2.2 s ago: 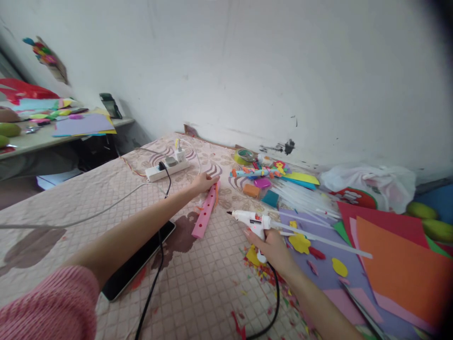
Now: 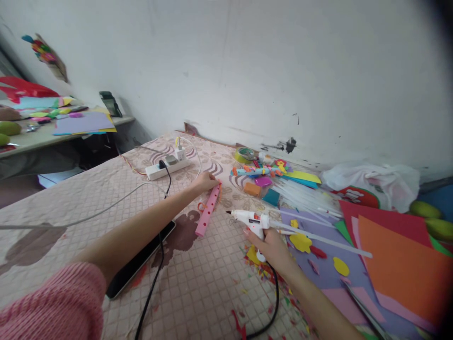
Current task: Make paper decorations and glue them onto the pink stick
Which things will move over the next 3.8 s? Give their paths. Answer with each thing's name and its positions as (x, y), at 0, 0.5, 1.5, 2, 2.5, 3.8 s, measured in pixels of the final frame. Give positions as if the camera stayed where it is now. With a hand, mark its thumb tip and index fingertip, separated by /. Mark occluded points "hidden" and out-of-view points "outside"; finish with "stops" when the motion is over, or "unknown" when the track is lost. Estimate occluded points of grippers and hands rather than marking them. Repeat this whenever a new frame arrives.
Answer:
tiny pink paper cutout: (313, 266) (313, 266) hidden hidden (319, 266) (285, 307)
left hand: (220, 184)/(216, 184) (219, 185)/(216, 182) (218, 201)/(215, 187) (241, 261)/(244, 248) outside (231, 232)/(232, 233)
right hand: (248, 231)/(249, 238) (247, 231)/(245, 232) (249, 235)/(250, 227) (265, 251)/(265, 234) (331, 273)/(328, 274) (296, 315)/(293, 320)

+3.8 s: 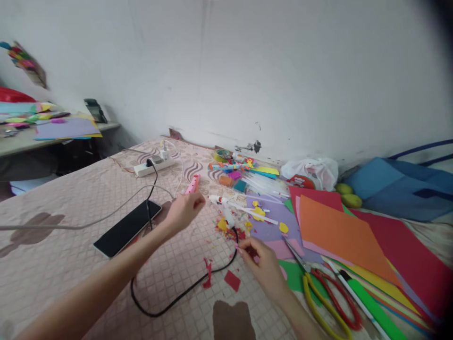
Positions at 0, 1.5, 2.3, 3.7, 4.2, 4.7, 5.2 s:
tiny pink paper cutout: (237, 247) (242, 244) (226, 235) (224, 236) (226, 236) (226, 238) (228, 240)
left hand: (203, 206)/(205, 208) (200, 184)/(194, 194) (223, 236)/(226, 232) (221, 238)/(225, 233) (221, 239)/(224, 236) (224, 234)/(226, 243) (222, 229)/(221, 235)
right hand: (242, 248)/(241, 252) (244, 246)/(244, 250) (231, 239)/(231, 230) (231, 240)/(228, 241) (231, 241)/(226, 243) (234, 244)/(224, 245) (234, 245)/(227, 246)

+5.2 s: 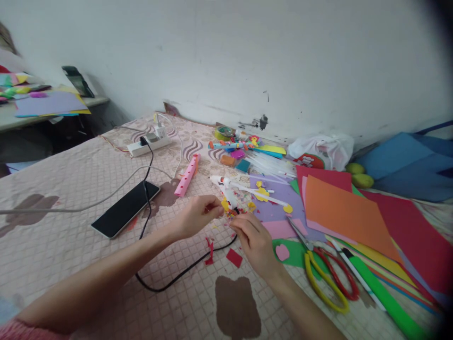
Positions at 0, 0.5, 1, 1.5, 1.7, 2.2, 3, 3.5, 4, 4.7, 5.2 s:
white hot glue gun: (225, 185) (225, 185) (225, 185) (225, 185) (225, 185) (225, 185) (224, 183) (217, 159) stops
tiny pink paper cutout: (230, 222) (238, 221) (236, 220) (227, 221) (226, 223) (223, 224) (194, 191) (188, 161) stops
left hand: (224, 210)/(222, 217) (215, 213)/(211, 212) (207, 218)/(202, 220) (224, 224)/(225, 227) (221, 224)/(224, 227) (218, 223)/(220, 227) (191, 189)/(191, 193) (188, 163)/(188, 164) stops
right hand: (237, 227)/(229, 228) (241, 222)/(242, 225) (239, 222)/(240, 225) (233, 226)/(228, 228) (233, 225)/(228, 223) (228, 226)/(219, 228) (221, 191)/(223, 194) (212, 167)/(216, 175) (214, 167)/(215, 174) (209, 167)/(210, 174) (209, 167)/(211, 175)

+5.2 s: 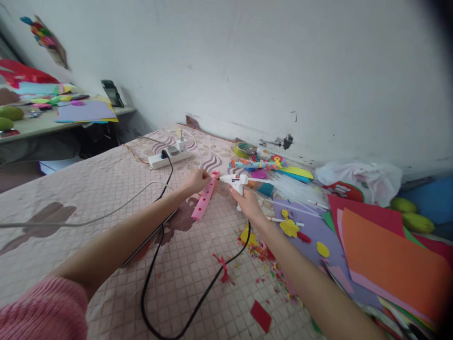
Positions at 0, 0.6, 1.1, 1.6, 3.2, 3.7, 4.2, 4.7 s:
white hot glue gun: (236, 182) (236, 183) (236, 183) (243, 194) (240, 211) stops
left hand: (209, 181)/(208, 185) (210, 180)/(208, 185) (212, 180)/(209, 184) (215, 179)/(213, 182) stops
right hand: (231, 189)/(232, 197) (232, 190)/(233, 198) (232, 190)/(231, 197) (237, 201)/(237, 209) (239, 194)/(234, 194) (217, 177)/(216, 178) unknown

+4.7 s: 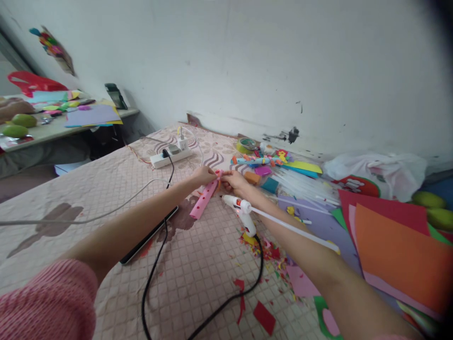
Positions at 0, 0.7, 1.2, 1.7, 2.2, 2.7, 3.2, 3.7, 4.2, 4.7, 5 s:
left hand: (218, 179)/(215, 181) (220, 179)/(215, 182) (216, 177)/(214, 177) (215, 184)/(213, 178) (212, 184)/(210, 178) (210, 183)/(209, 174) (214, 233)/(216, 234) (262, 287)/(260, 294) outside outside outside

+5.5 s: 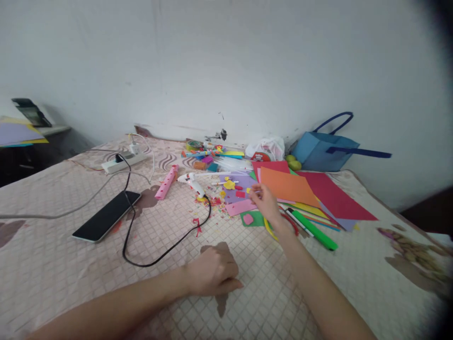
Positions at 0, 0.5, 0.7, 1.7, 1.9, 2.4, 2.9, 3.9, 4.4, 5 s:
small red paper square: (249, 195) (239, 197) stops
ragged red paper strip: (197, 227) (197, 227) (197, 227) (197, 227) (197, 227) (197, 227) (198, 229) (208, 219) hidden hidden
yellow paper flower cutout: (229, 185) (229, 185) (229, 185) (229, 185) (229, 185) (229, 185) (229, 185) (229, 185) (227, 181) (223, 223)
left hand: (242, 288)/(227, 282) (242, 286)/(228, 281) (241, 286)/(228, 282) (239, 277)/(227, 278) (237, 271)/(230, 274) (206, 217)/(203, 209) (198, 222)/(196, 225) (196, 225)/(206, 220) (210, 220)/(215, 220) (221, 215)/(223, 226)
right hand: (251, 191)/(252, 189) (250, 219)/(251, 213) (250, 219)/(252, 217) (266, 206)/(267, 210) (267, 210)/(269, 213) (266, 208)/(268, 212) (261, 208)/(262, 213) (241, 197)/(240, 200) (234, 185)/(230, 186) (236, 229)/(228, 226)

